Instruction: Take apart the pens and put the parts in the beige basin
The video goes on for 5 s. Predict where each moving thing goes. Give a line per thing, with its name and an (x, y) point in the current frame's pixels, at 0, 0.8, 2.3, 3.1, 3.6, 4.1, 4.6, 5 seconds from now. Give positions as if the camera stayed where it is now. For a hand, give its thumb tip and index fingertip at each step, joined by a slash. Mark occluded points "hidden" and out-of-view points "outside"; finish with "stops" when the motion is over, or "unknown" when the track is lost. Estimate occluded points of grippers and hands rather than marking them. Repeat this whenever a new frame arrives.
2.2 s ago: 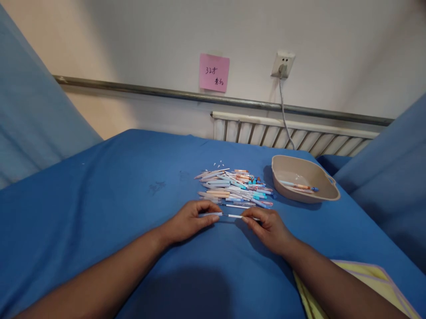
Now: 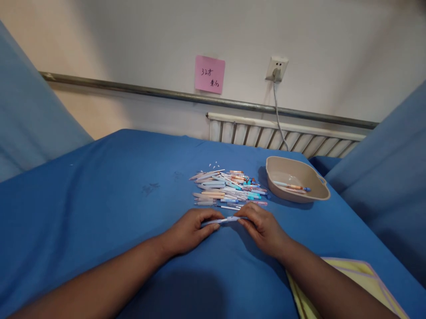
light blue pen barrel: (213, 222) (216, 232) (219, 234) (223, 226) (225, 228) (227, 222) stops
blue upper pen sleeve: (234, 218) (234, 231) (237, 235) (236, 222) (238, 224) (238, 217) stops
left hand: (220, 226)/(227, 223) (226, 237)/(231, 232) (225, 242)/(232, 224) (225, 231)/(229, 234) (225, 235)/(226, 244) (225, 227)/(225, 240) (224, 225)/(224, 237) (225, 225)/(225, 234)
right hand: (242, 222)/(234, 220) (234, 237)/(229, 233) (229, 240)/(232, 240) (233, 231)/(230, 224) (232, 230)/(231, 229) (237, 224)/(234, 214) (245, 212)/(244, 215) (245, 210)/(245, 215)

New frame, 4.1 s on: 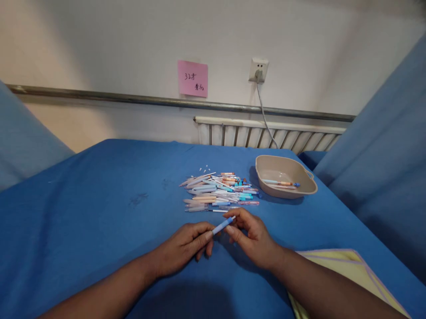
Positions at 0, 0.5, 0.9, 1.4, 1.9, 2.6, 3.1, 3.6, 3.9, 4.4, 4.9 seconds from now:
light blue pen barrel: (218, 229) (217, 228) (217, 228) (212, 225) (212, 224) (210, 224) (212, 225) (201, 209) (197, 204) stops
blue upper pen sleeve: (228, 222) (227, 222) (227, 221) (222, 218) (222, 219) (220, 218) (222, 220) (208, 201) (203, 196) stops
dark blue pen cap: hidden hidden hidden hidden hidden hidden (238, 211) (249, 211) stops
left hand: (216, 234)/(217, 247) (215, 232)/(216, 244) (215, 232)/(217, 241) (214, 230)/(215, 237) (214, 231)/(215, 236) (212, 229)/(214, 234) (213, 231)/(215, 234) (204, 214)/(204, 219) (202, 209)/(202, 213) (205, 210)/(204, 215) (205, 210)/(205, 213)
right hand: (227, 230)/(224, 220) (234, 216)/(234, 220) (235, 214)/(235, 220) (253, 200)/(250, 201) (262, 202)/(260, 199) (259, 202)/(258, 198) (239, 216)/(239, 211) (253, 209)/(252, 210) (264, 200)/(263, 203) (249, 206)/(242, 204) (254, 200)/(250, 200)

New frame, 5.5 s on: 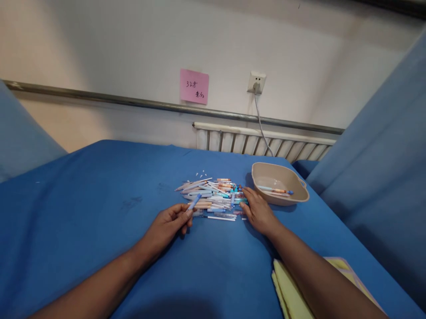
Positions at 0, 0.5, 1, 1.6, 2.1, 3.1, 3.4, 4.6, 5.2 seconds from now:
light blue pen barrel: (191, 206) (193, 208) (194, 212) (205, 231) (207, 235) (211, 236) (210, 238) (264, 179) (277, 185)
blue upper pen sleeve: (197, 199) (199, 201) (200, 204) (216, 224) (219, 228) (220, 227) (217, 232) (277, 178) (286, 187)
turquoise pen cap: hidden hidden (235, 187) (231, 219) (229, 223) (227, 223) (239, 213) (284, 177) (289, 188)
left hand: (195, 211)/(195, 215) (197, 213)/(197, 216) (196, 218)/(196, 221) (207, 235)/(210, 239) (210, 239)/(212, 244) (211, 241)/(215, 245) (212, 242)/(212, 252) (264, 182)/(260, 182) (276, 182)/(273, 183)
right hand: (243, 204)/(241, 190) (240, 191)/(240, 187) (236, 186)/(236, 187) (233, 211)/(227, 219) (228, 216)/(224, 224) (228, 222)/(219, 216) (225, 228)/(215, 221) (222, 220)/(218, 224) (226, 220)/(218, 219)

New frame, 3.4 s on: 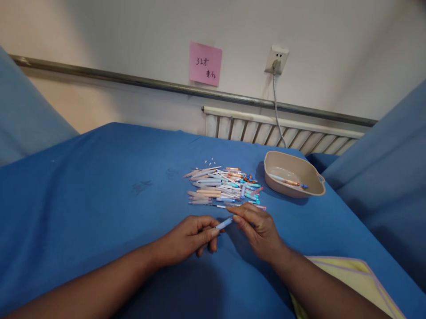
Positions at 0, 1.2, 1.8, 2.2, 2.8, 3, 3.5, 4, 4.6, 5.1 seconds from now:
light blue pen barrel: (220, 227) (279, 170) (288, 177) (287, 182) stops
blue upper pen sleeve: (228, 222) (300, 168) (302, 180) (297, 185) stops
turquoise pen cap: (252, 204) (307, 169) (305, 181) (303, 187) stops
white ink refill with dark tip: (222, 207) (222, 207) (222, 207) (222, 207) (222, 207) (222, 207) (222, 207) (222, 207) (228, 212) (230, 212)
left hand: (222, 231)/(222, 241) (281, 173)/(276, 172) (289, 174)/(286, 175) (286, 160)/(280, 164) (213, 188)/(210, 188) (212, 187)/(210, 187) (212, 186)/(209, 187) (196, 183)/(195, 184) (202, 220)/(199, 221) (204, 210)/(205, 210)
right hand: (237, 218)/(226, 210) (232, 209)/(227, 213) (236, 210)/(227, 207) (232, 211)/(226, 209) (254, 193)/(248, 181) (272, 186)/(274, 172) (280, 185)/(278, 178) (256, 204)/(253, 204) (243, 216)/(239, 217) (249, 211)/(244, 213)

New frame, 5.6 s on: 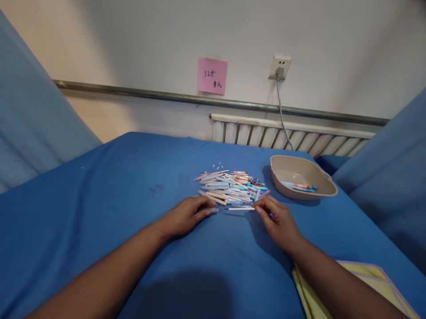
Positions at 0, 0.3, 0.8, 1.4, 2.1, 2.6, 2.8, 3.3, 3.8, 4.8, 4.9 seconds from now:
translucent grey pen barrel: (212, 210) (208, 203) (216, 207) (213, 205) (212, 206) (213, 208) (214, 210) (216, 210) (218, 212) (225, 237) (227, 237)
white ink refill with dark tip: (242, 209) (242, 210) (236, 213) (243, 206) (241, 209) (236, 217) (237, 217) (239, 214) (239, 214) (235, 231) (239, 230)
left hand: (214, 211)/(215, 213) (212, 206)/(218, 202) (214, 211)/(221, 207) (220, 207)/(219, 211) (220, 210)/(219, 213) (224, 213)/(221, 215) (226, 217)/(224, 215) (220, 213)/(225, 214) (221, 215)/(226, 216) (236, 239)/(239, 247) (238, 240)/(240, 250)
right hand: (258, 209)/(254, 211) (258, 207)/(255, 210) (251, 214)/(250, 216) (258, 206)/(255, 209) (256, 208)/(253, 210) (248, 221)/(246, 225) (247, 224)/(243, 229) (250, 218)/(248, 223) (249, 220)/(247, 224) (248, 233)/(234, 225) (245, 237)/(234, 217)

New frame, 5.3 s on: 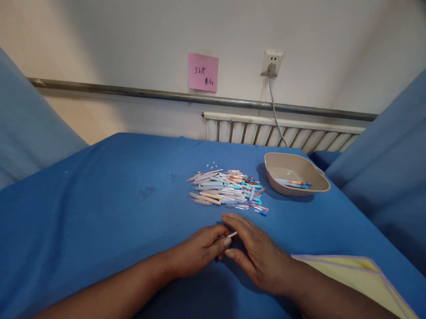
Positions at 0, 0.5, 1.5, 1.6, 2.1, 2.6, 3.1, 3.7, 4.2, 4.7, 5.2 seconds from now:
translucent grey pen barrel: hidden hidden (212, 223) (211, 222) (203, 224) (206, 226) (210, 233) (211, 244) (210, 242) (209, 243) (213, 243)
white ink refill with dark tip: (232, 235) (236, 227) (240, 212) (243, 209) (250, 204) (244, 210) (236, 219) (237, 226) (236, 226) (231, 232) (226, 237)
left hand: (234, 241)/(237, 246) (231, 228)/(233, 238) (219, 221)/(222, 219) (218, 220)/(221, 218) (215, 212)/(218, 213) (217, 214)/(220, 214) (223, 226)/(226, 226) (226, 232)/(232, 233) (224, 232)/(232, 230) (224, 232)/(232, 232) (227, 232)/(234, 233)
right hand: (232, 258)/(226, 220) (239, 222)/(238, 229) (249, 204)/(250, 211) (251, 202)/(252, 209) (257, 198)/(257, 203) (254, 204)/(254, 210) (247, 212)/(246, 216) (245, 214)/(246, 224) (245, 215)/(242, 220) (237, 232)/(230, 233) (235, 230)/(237, 236)

